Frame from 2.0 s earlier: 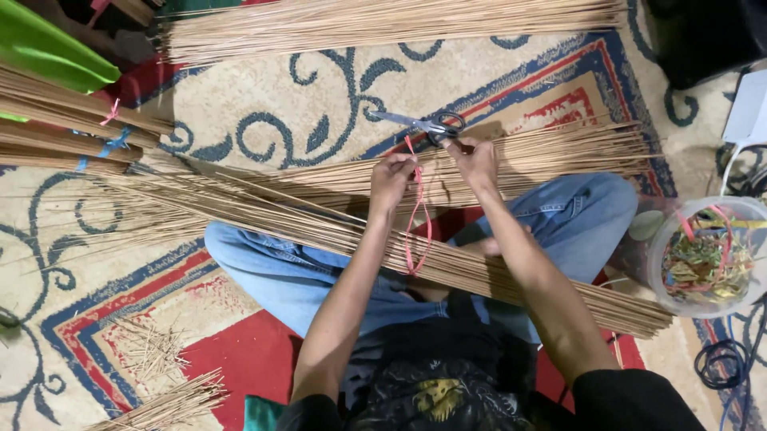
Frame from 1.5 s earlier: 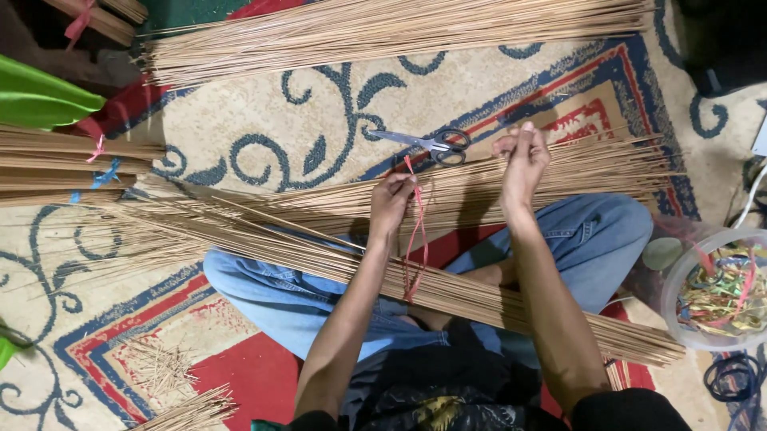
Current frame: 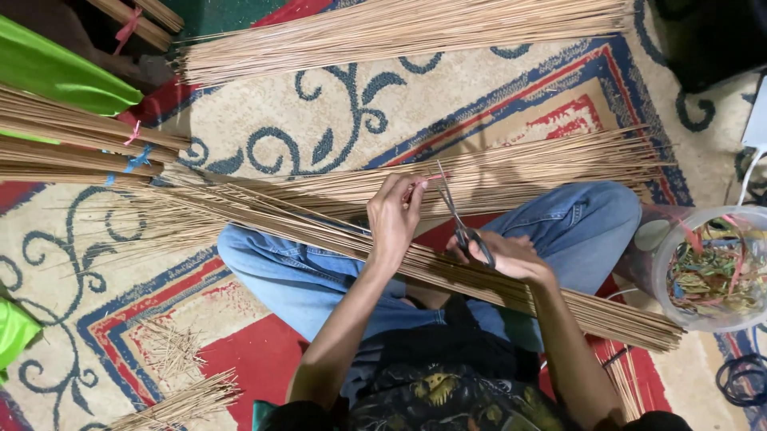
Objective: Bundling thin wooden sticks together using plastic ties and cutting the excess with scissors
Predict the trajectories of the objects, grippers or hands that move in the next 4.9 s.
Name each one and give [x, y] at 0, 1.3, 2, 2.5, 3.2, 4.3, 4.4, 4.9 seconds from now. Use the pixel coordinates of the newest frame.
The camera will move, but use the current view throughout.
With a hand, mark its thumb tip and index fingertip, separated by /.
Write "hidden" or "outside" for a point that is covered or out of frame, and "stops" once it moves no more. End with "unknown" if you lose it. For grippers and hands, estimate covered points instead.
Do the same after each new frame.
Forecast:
black-handled scissors: [459, 224] [447, 194] [459, 114] [455, 119] stops
pink plastic tie: [417, 182] [417, 170] [411, 217] [458, 262] [487, 320] [504, 357] [511, 329] [583, 306]
bundle of thin wooden sticks: [401, 257] [401, 257] [401, 257] [401, 257] [401, 257] [401, 257] [401, 257] [420, 238]
left hand: [425, 186]/[424, 184] [418, 171]/[419, 168] [416, 173]/[416, 166] [447, 233]/[447, 222] [459, 326]/[461, 334] [491, 362]/[483, 370] [482, 332]/[473, 328] [501, 302]/[536, 264]
right hand: [459, 239]/[447, 251] [441, 207]/[445, 224] [474, 135]/[476, 125] [455, 248]/[452, 252] [523, 320]/[510, 320] [521, 355]/[512, 361] [540, 335]/[529, 346] [580, 312]/[571, 305]

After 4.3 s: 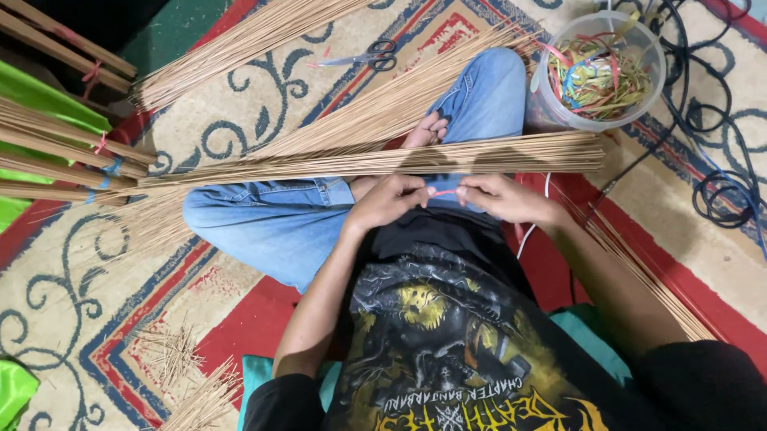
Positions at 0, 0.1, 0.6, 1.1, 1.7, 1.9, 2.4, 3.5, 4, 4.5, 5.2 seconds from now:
pink plastic tie: [445, 193] [449, 177] [511, 146] [487, 125] [469, 145] [459, 155] [431, 182] [462, 153] [482, 146] [520, 193] [501, 203]
bundle of thin wooden sticks: [360, 164] [360, 164] [369, 165] [375, 164] [348, 206] [327, 220] [294, 248] [295, 245] [293, 247] stops
left hand: [430, 194]/[428, 207] [418, 179]/[415, 187] [447, 179]/[456, 125] [454, 146]/[456, 136] [432, 196]/[435, 183] [411, 209]/[404, 203] [390, 215]/[384, 211] [410, 211]/[409, 200] [423, 211]/[421, 202] [442, 196]/[417, 201] [438, 194]/[417, 205]
right hand: [462, 190]/[459, 201] [480, 177]/[476, 193] [510, 150]/[503, 152] [489, 167]/[501, 116] [488, 189]/[486, 150] [476, 194]/[478, 175] [451, 193]/[451, 179] [485, 132]/[466, 150] [510, 118]/[478, 127] [485, 183]/[487, 181] [475, 188]/[483, 196]

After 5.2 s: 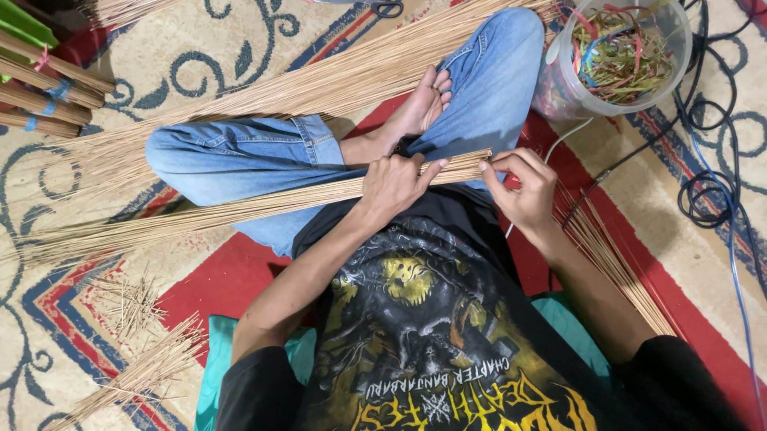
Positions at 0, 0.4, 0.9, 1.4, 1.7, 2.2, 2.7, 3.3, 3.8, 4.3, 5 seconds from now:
pink plastic tie: [509, 181] [509, 179] [508, 178] [503, 177] [503, 177] [524, 174] [507, 134] [486, 137] [522, 148] [517, 116] [516, 110]
bundle of thin wooden sticks: [270, 206] [270, 206] [271, 209] [266, 220] [262, 222] [267, 242] [266, 247] [256, 243] [236, 194] [240, 193] [266, 183]
left hand: [443, 164]/[415, 173] [441, 161]/[415, 174] [440, 159]/[418, 172] [441, 162]/[418, 176] [443, 166]/[417, 176] [436, 195]/[422, 185] [423, 206]/[419, 194] [423, 199]/[418, 197] [398, 169]/[392, 166] [412, 163]/[409, 157] [394, 157]/[387, 158]
right hand: [484, 162]/[492, 172] [481, 170]/[486, 166] [477, 167]/[477, 161] [469, 168]/[473, 158] [468, 171]/[472, 164] [489, 172]/[496, 166] [509, 131]/[474, 104] [488, 137]/[447, 122] [597, 100]/[552, 101] [449, 159]/[453, 145] [459, 167]/[460, 131]

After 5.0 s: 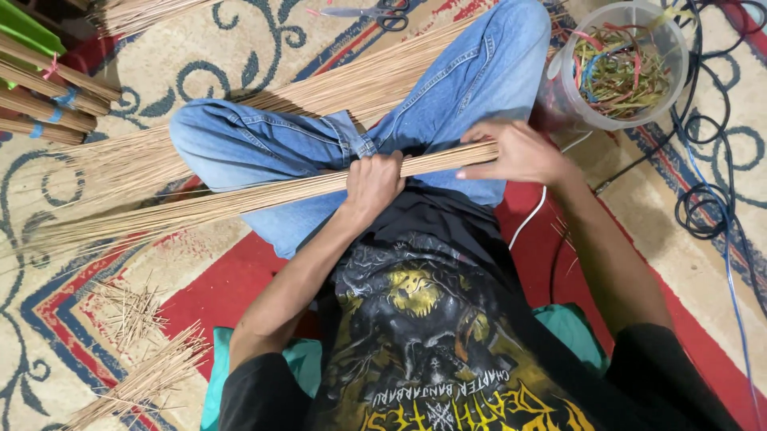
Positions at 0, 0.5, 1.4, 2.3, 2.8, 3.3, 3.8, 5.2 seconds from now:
pink plastic tie: [520, 124] [519, 119] [514, 151] [449, 168] [456, 168] [460, 160] [464, 173] [467, 177]
bundle of thin wooden sticks: [273, 194] [281, 192] [274, 186] [287, 185] [308, 187] [306, 189] [306, 189] [300, 190]
left hand: [400, 168]/[392, 169] [404, 171]/[394, 170] [387, 154]/[382, 156] [405, 160]/[404, 159] [429, 161]/[428, 151] [446, 176]/[448, 128] [439, 167]/[432, 148] [453, 185]/[431, 151]
right hand: [464, 179]/[465, 143] [552, 98]/[521, 86] [506, 127]/[500, 120] [470, 153]/[471, 164] [476, 144]/[468, 139] [469, 143]/[469, 153] [467, 165]/[473, 158] [483, 180]/[475, 170]

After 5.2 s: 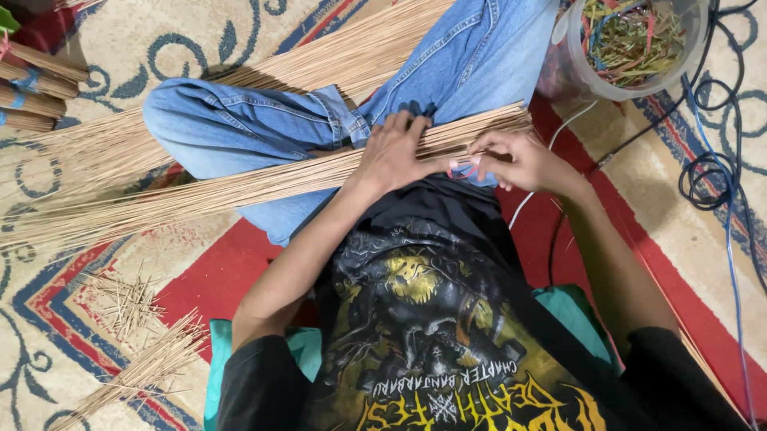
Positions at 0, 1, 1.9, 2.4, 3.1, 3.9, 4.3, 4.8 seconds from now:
pink plastic tie: [465, 162] [465, 169] [456, 124] [461, 127] [405, 126] [433, 143] [432, 151] [429, 149]
bundle of thin wooden sticks: [288, 180] [298, 179] [298, 186] [292, 181] [266, 193] stops
left hand: [450, 170]/[426, 133] [426, 159]/[419, 146] [458, 109]/[453, 120] [438, 113]/[435, 121] [364, 97]/[386, 99] [418, 139]/[423, 162] [466, 187]/[445, 199] [462, 200]/[447, 202]
right hand: [482, 165]/[473, 154] [461, 166]/[456, 158] [465, 124]/[458, 134] [453, 155]/[459, 152] [448, 171]/[443, 184] [446, 110]/[446, 131] [429, 74]/[422, 89] [426, 107]/[405, 101]

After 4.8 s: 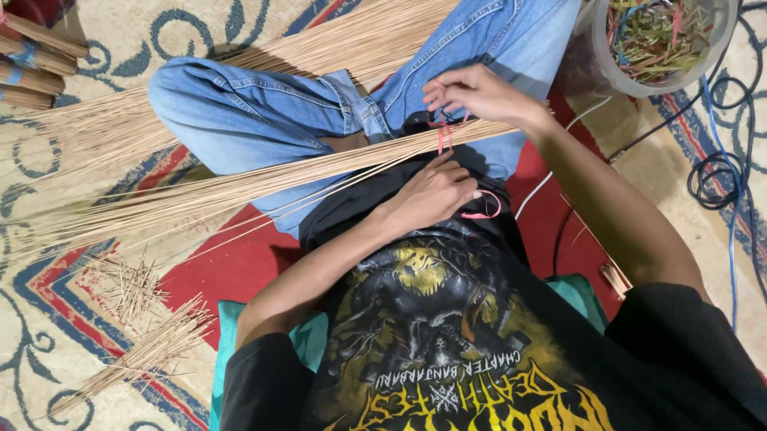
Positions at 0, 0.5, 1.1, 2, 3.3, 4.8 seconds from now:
bundle of thin wooden sticks: [276, 178] [284, 179] [289, 182] [303, 179] [327, 174] [317, 173]
left hand: [478, 195]/[462, 196] [474, 208]/[473, 199] [407, 184]/[428, 121] [429, 161]/[427, 135] [445, 145]/[448, 127] [447, 164]/[454, 150]
right hand: [445, 97]/[423, 89] [461, 131]/[467, 114] [474, 162]/[466, 111] [472, 136]/[470, 122] [623, 81]/[619, 46] [528, 149]/[527, 139]

